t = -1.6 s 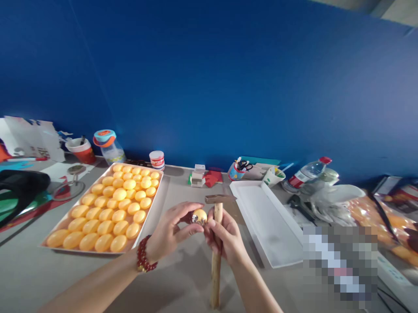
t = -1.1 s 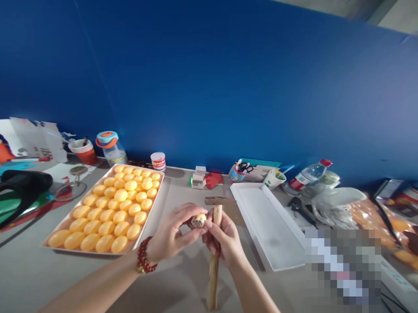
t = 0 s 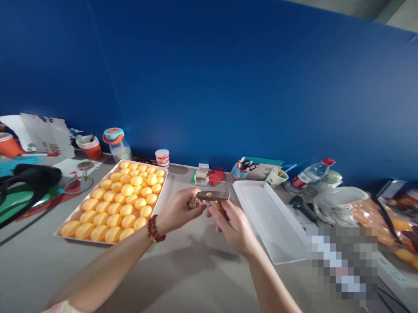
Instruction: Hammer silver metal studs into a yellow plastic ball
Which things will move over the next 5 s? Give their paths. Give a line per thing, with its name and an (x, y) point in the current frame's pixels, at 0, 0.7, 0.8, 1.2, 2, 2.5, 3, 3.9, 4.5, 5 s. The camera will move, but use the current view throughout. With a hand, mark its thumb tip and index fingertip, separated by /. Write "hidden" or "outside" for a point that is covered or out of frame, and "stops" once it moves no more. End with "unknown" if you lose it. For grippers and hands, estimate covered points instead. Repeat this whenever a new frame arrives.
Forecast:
left hand: (204, 205)/(200, 208) (202, 205)/(196, 204) (200, 205)/(195, 204) (199, 205)/(195, 206) (200, 205)/(195, 205) (201, 204)/(195, 205) (207, 210)/(202, 208) (193, 186)/(205, 198) (195, 188)/(205, 198) (199, 192)/(206, 199)
right hand: (214, 209)/(209, 207) (208, 204)/(206, 204) (207, 206)/(206, 206) (206, 206)/(204, 206) (207, 202)/(204, 202) (207, 204)/(205, 204) (217, 203)/(215, 202) unknown

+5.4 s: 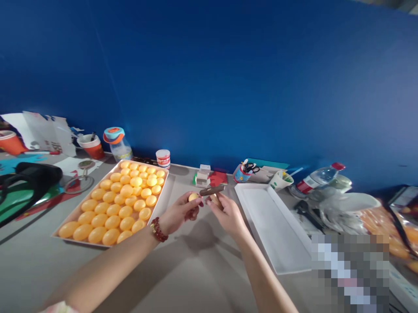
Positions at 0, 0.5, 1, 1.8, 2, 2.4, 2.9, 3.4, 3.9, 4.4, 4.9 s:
wooden-handled hammer: (214, 195) (204, 204) (203, 203) (201, 201) (202, 201) (205, 203) (222, 214) stops
yellow ball with silver studs: (194, 198) hidden hidden hidden hidden (183, 212) (196, 208) (201, 205) stops
left hand: (200, 199)/(200, 201) (190, 211)/(187, 217) (189, 217)/(190, 215) (190, 216)/(194, 218) (193, 214)/(194, 218) (193, 206)/(190, 211) (196, 199)/(202, 202) (205, 214)/(208, 191) (204, 211)/(210, 196) stops
right hand: (210, 201)/(208, 202) (203, 210)/(203, 215) (204, 209)/(202, 213) (202, 209)/(201, 212) (201, 210)/(199, 211) (195, 213)/(194, 205) (206, 208)/(208, 208) (213, 207)/(215, 210) (211, 209)/(213, 213) stops

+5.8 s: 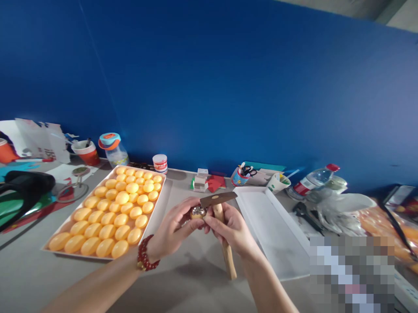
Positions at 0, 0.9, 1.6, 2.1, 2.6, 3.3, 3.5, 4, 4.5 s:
wooden-handled hammer: (221, 220) (222, 222) (221, 221) (222, 221) (223, 222) (226, 211) (217, 210) (222, 211) (220, 217)
right hand: (206, 215)/(211, 219) (205, 215)/(210, 219) (205, 216)/(211, 218) (206, 219)/(209, 220) (208, 216)/(211, 213) (220, 215)/(216, 215) (217, 217)/(213, 216) (203, 227)/(204, 209) (200, 233)/(199, 216)

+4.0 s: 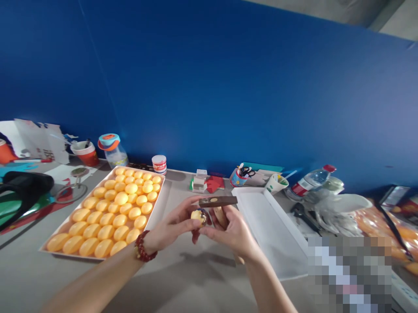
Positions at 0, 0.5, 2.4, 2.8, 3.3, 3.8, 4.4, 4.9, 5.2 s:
wooden-handled hammer: (220, 211) (218, 216) (216, 218) (215, 219) (214, 218) (214, 220) (232, 216) (226, 216) (226, 216)
yellow ball with silver studs: (199, 217) (198, 221) (194, 222) (194, 223) (194, 220) (194, 219) (191, 210) (181, 219) (187, 213)
left hand: (201, 220)/(208, 198) (198, 220)/(210, 205) (194, 210)/(202, 206) (193, 209)/(202, 199) (195, 216)/(203, 199) (190, 209)/(200, 198) (187, 199)/(198, 203) (186, 198)/(187, 215) (190, 202)/(194, 207)
right hand: (201, 227)/(202, 209) (199, 232)/(198, 216) (199, 230)/(200, 207) (197, 230)/(200, 213) (196, 230)/(200, 214) (195, 227)/(199, 213) (221, 198)/(218, 195) (213, 204)/(209, 200) (213, 204)/(210, 202)

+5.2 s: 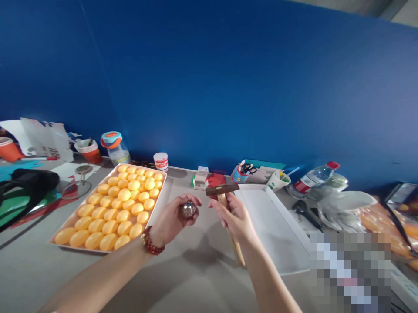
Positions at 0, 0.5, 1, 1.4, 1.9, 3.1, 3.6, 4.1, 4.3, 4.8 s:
wooden-handled hammer: (227, 211) (228, 211) (227, 211) (217, 198) (200, 216) (224, 208) (225, 228) (223, 223) stops
yellow ball with silver studs: (188, 209) (184, 197) (178, 209) (175, 205) (165, 204) (185, 197) (193, 203) (195, 206) stops
left hand: (191, 198)/(195, 203) (178, 188)/(186, 189) (181, 188)/(181, 202) (179, 185)/(177, 201) (172, 182)/(167, 203) (186, 194)/(192, 185) (192, 204)/(201, 193) (189, 201)/(201, 196) (194, 207)/(202, 190) (200, 217)/(202, 194)
right hand: (214, 200)/(211, 198) (215, 198)/(213, 197) (215, 200)/(212, 198) (209, 201)/(207, 201) (197, 218)/(194, 214) (209, 202)/(211, 202) (213, 210)/(212, 209) (209, 212)/(209, 213) (209, 209)/(209, 210) (208, 208)/(209, 209)

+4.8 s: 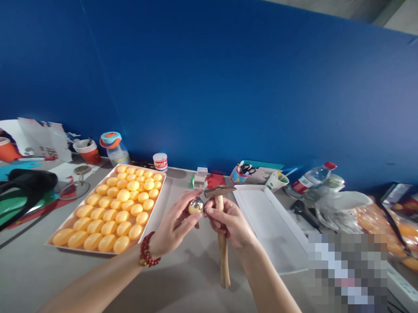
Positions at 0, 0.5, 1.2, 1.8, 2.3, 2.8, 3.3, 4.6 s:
wooden-handled hammer: (221, 223) (219, 225) (219, 226) (218, 229) (217, 229) (217, 227) (216, 228) (213, 207)
left hand: (200, 216)/(202, 194) (195, 212)/(201, 198) (193, 217)/(200, 204) (194, 217)/(200, 205) (193, 215)/(200, 205) (194, 215)/(200, 205) (193, 214)/(199, 203) (198, 211)/(200, 201)

